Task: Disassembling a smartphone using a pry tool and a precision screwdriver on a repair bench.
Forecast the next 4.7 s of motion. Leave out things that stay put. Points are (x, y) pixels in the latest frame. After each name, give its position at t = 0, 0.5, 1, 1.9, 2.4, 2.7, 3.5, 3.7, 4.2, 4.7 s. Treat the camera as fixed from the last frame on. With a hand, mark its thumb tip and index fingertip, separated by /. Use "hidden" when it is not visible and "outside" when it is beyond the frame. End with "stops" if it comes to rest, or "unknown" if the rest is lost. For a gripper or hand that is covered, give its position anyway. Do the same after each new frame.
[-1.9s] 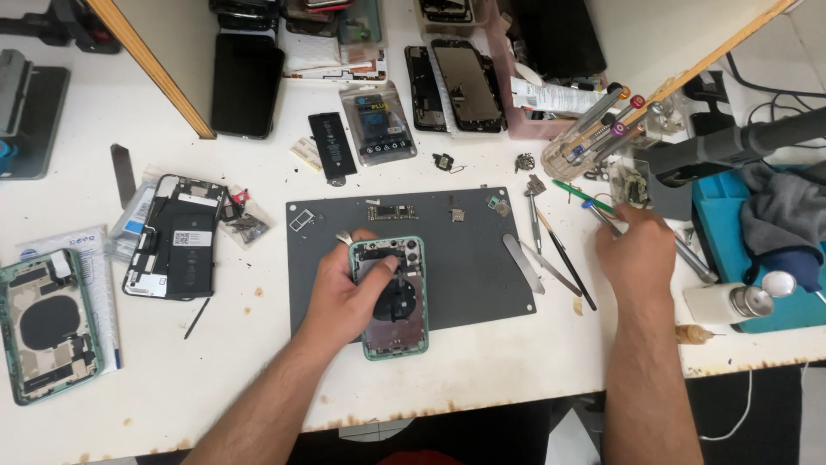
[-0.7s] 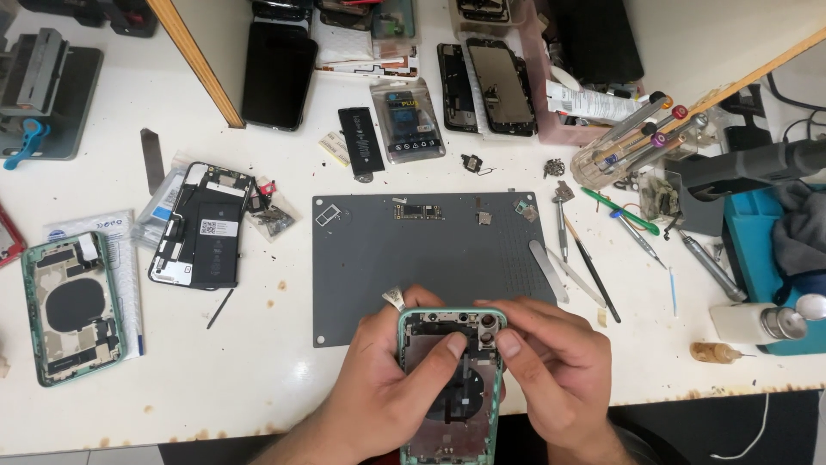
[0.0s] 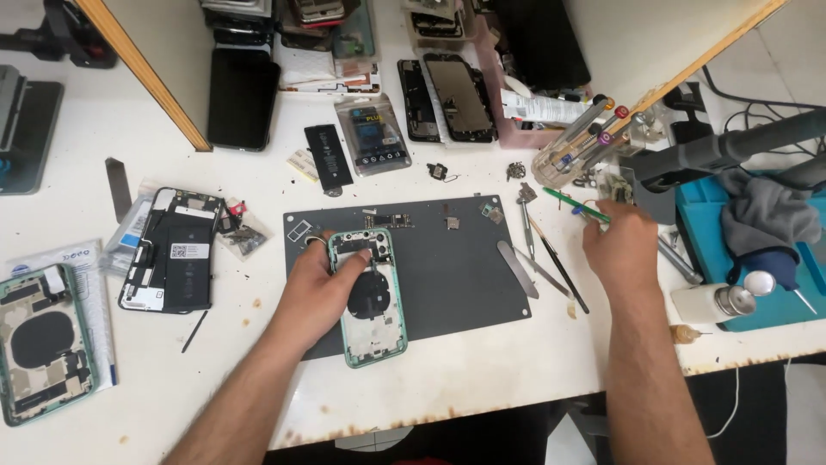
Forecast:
green phone housing with black coil and flex cable: (368, 297) (380, 297) (394, 300) stops
blue-capped precision screwdriver: (596, 224) (596, 219) (464, 208) (426, 227) (420, 227) (419, 228) (407, 236) (408, 233) (414, 230) (418, 228)
left hand: (368, 251)/(359, 246) (360, 267)/(354, 253) (360, 277)/(362, 258) (367, 282)/(357, 267) (367, 278)/(350, 260) (364, 279)/(348, 264) (361, 280)/(349, 282) stops
right hand: (597, 221)/(597, 203) (597, 222)/(594, 207) (455, 220)/(459, 200) (414, 242)/(444, 192) (411, 242)/(432, 197) (409, 242)/(427, 199) (406, 243)/(409, 211) (409, 243)/(411, 209) (408, 246)/(421, 203) (412, 245)/(425, 199)

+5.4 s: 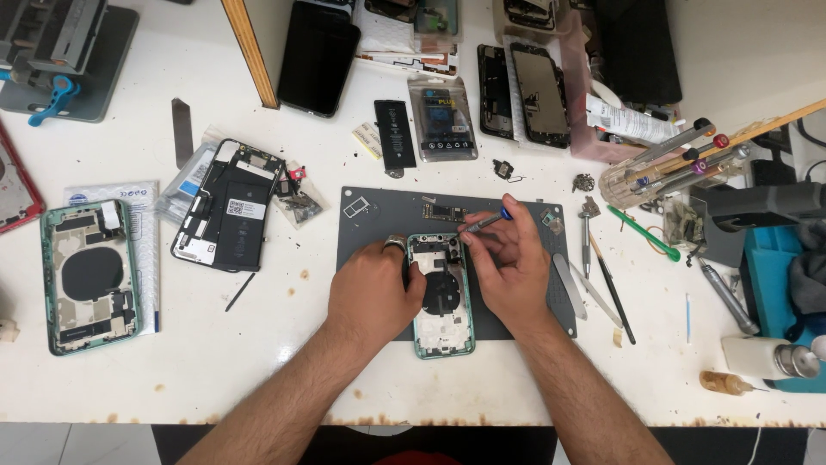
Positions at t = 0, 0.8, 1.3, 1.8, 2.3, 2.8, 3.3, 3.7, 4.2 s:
blue-capped precision screwdriver: (481, 225) (477, 226) (474, 228) (475, 228) (476, 226) (474, 228) (479, 227) (502, 216) (487, 171)
left hand: (410, 265)/(396, 264) (412, 265)/(395, 263) (414, 266)/(396, 261) (415, 268)/(396, 251) (415, 264)/(398, 247) (413, 261)/(399, 244) (413, 261)/(399, 243) (411, 261)/(399, 246) (393, 237)/(389, 239)
right hand: (469, 239)/(507, 194) (465, 240)/(498, 199) (466, 242)/(490, 199) (462, 244)/(493, 199) (466, 242)/(493, 200) (469, 247)/(494, 199) (471, 243)/(506, 196) (485, 232)/(552, 181) (476, 184)/(480, 157)

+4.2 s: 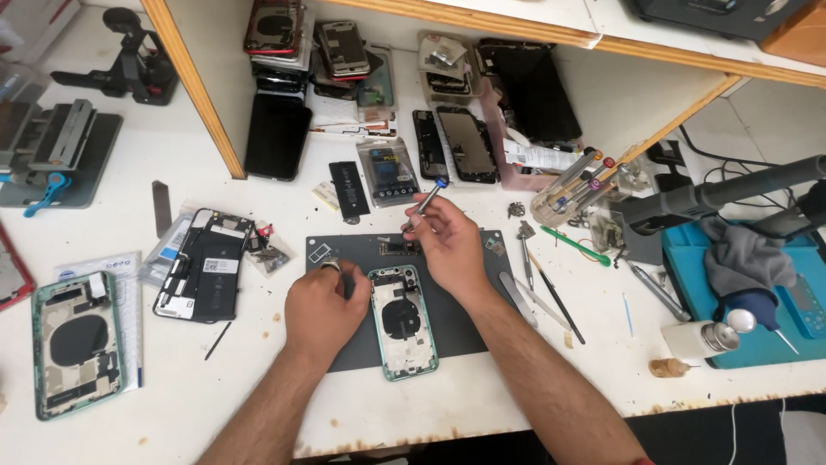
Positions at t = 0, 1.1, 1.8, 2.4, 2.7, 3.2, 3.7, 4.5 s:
blue-capped precision screwdriver: (422, 207) (370, 229) (385, 223) (441, 276) (432, 296) (440, 287) (432, 289) (440, 285)
left hand: (351, 272)/(349, 276) (311, 256)/(324, 254) (314, 258)/(327, 255) (352, 278)/(355, 273) (357, 289)/(350, 287) (364, 297)/(355, 279) (364, 298)/(359, 275) (369, 291)/(365, 257)
right hand: (414, 219)/(415, 196) (368, 239)/(362, 229) (383, 231)/(380, 216) (423, 292)/(431, 289) (418, 316)/(426, 313) (424, 308)/(427, 299) (418, 307)/(414, 293) (420, 298)/(418, 287)

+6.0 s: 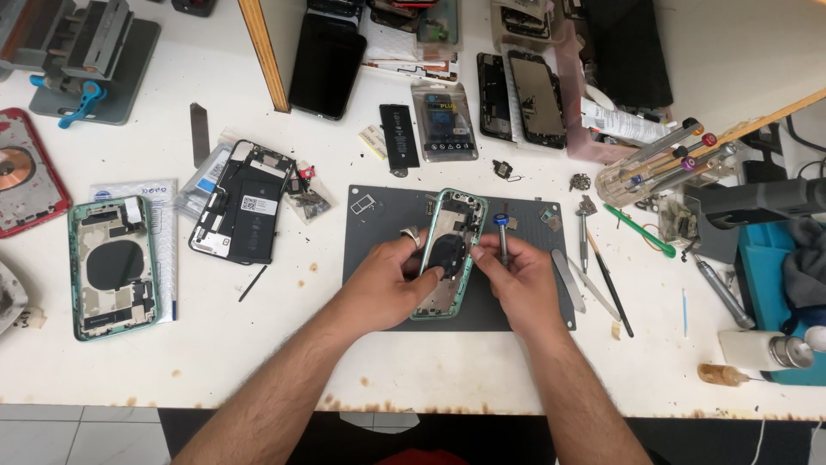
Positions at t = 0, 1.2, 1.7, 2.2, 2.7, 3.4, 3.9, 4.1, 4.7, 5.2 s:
green phone housing with black coil and flex cable: (448, 254) (438, 246) (438, 256) (427, 260) (430, 272) (432, 272) (433, 272) (434, 272) (428, 277) (428, 277)
blue-capped precision screwdriver: (503, 245) (561, 221) (569, 226) (565, 223) (565, 221) (560, 225) (545, 227) (541, 229) (535, 232) (531, 229)
left hand: (438, 272)/(441, 236) (416, 264)/(423, 227) (418, 263)/(429, 232) (406, 254)/(417, 235) (408, 262)/(405, 268) (414, 257)/(412, 254) (410, 257)/(414, 249) (411, 261)/(409, 254) (166, 220)/(165, 221) (113, 228)/(85, 274)
right hand: (476, 254)/(477, 243) (559, 229)/(560, 205) (564, 233)/(580, 211) (561, 227)/(569, 208) (561, 225)/(571, 208) (556, 229)/(573, 208) (525, 234)/(546, 208) (524, 235)/(549, 210) (522, 234)/(541, 215) (517, 233)/(535, 212)

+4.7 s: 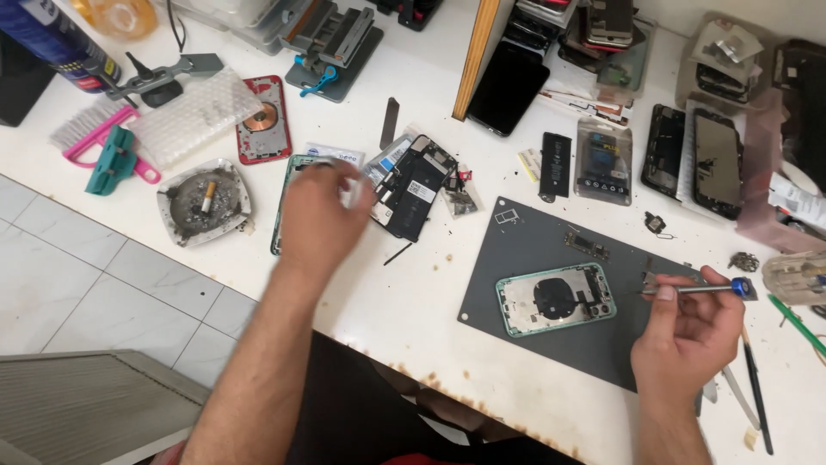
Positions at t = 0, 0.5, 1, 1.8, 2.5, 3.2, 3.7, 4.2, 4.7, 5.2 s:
green phone housing with plain black disc: (299, 204) (299, 204) (299, 204) (299, 204) (299, 204) (299, 204) (299, 204) (299, 204) (308, 202) (323, 196)
small clear parts bag: (330, 167) (330, 167) (330, 167) (375, 155) (381, 156) (379, 158) (380, 159) (378, 161) (388, 161) (388, 161)
left hand: (364, 181)/(361, 182) (320, 177)/(297, 205) (315, 176)/(314, 193) (365, 165)/(357, 181) (373, 166)/(365, 177) (366, 167)/(364, 185) (380, 161)/(368, 173) (378, 162)/(374, 162) (352, 196)/(284, 196) (342, 221)/(286, 159)

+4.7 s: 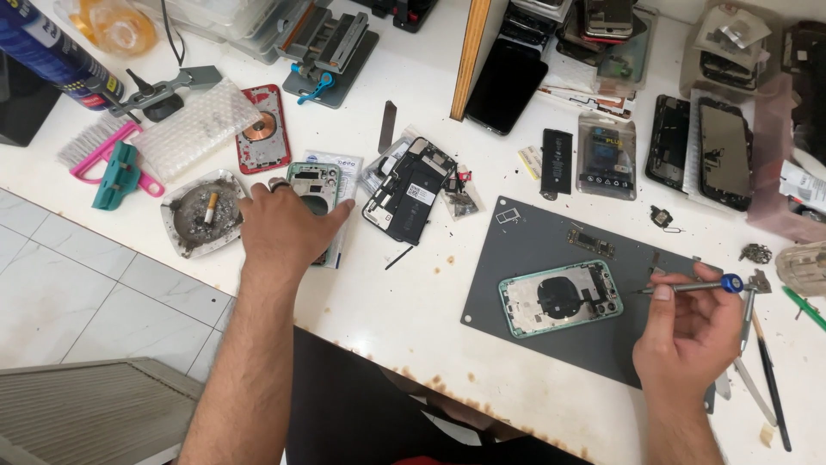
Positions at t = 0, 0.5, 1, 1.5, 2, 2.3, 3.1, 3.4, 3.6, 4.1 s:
green phone housing with plain black disc: (308, 209) (330, 205) (615, 318) (639, 329) (346, 217) (336, 218) (428, 247) (578, 366) (600, 378) (665, 372)
blue-capped precision screwdriver: (688, 287) (702, 289) (663, 340) (679, 350) (710, 280) (697, 279) (690, 302) (643, 351) (670, 370) (769, 387)
left hand: (352, 201)/(285, 203) (341, 227)/(283, 168) (549, 325)/(577, 280) (561, 338)/(604, 289) (349, 225)/(294, 223) (345, 228)/(297, 228) (382, 261)/(339, 241) (554, 402)/(536, 331) (590, 419)/(576, 334) (553, 318)/(530, 256)
right hand: (670, 288)/(698, 270) (684, 292)/(708, 272) (627, 341)/(622, 307) (633, 342)/(637, 306) (697, 289)/(686, 268) (686, 286)/(679, 273) (658, 291)/(651, 284) (628, 355)/(595, 339) (641, 371)/(623, 355) (736, 384)/(713, 372)

